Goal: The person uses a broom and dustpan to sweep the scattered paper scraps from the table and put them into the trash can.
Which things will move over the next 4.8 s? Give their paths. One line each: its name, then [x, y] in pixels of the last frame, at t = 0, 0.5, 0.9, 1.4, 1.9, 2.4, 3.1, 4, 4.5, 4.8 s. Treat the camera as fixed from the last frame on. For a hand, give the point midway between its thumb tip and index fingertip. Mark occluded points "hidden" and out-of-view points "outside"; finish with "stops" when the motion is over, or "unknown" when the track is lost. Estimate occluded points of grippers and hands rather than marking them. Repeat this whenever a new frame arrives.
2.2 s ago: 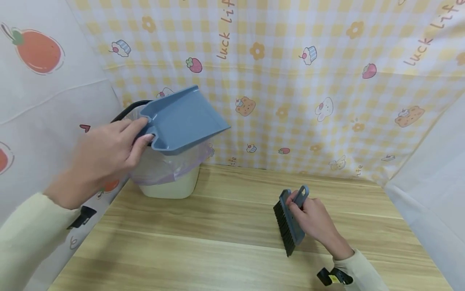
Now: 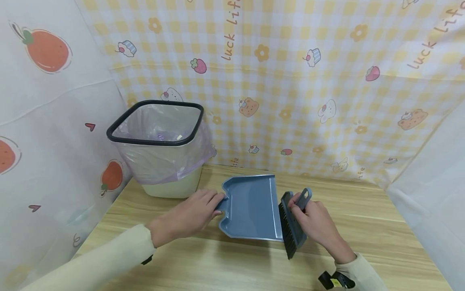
blue plastic dustpan: [251, 208] [254, 215] [254, 220] [253, 224] [252, 225] [252, 228] stops
left hand: [220, 205] [225, 210] [225, 213] [226, 217] [226, 218] [226, 220] [226, 222] stops

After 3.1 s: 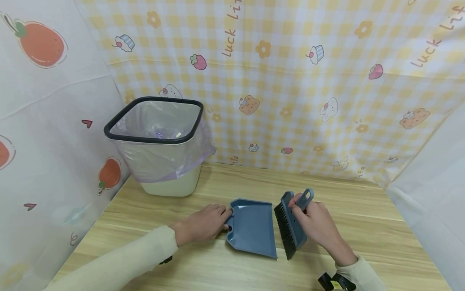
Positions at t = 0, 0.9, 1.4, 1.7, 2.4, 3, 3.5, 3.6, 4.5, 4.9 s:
blue hand broom with black bristles: [291, 222] [292, 222] [293, 221] [294, 220] [291, 216] [283, 215] [270, 222] [268, 223] [263, 228] [262, 229]
right hand: [289, 206] [289, 206] [291, 206] [291, 206] [286, 213] [282, 223] [280, 234] [278, 236] [261, 242] [255, 251]

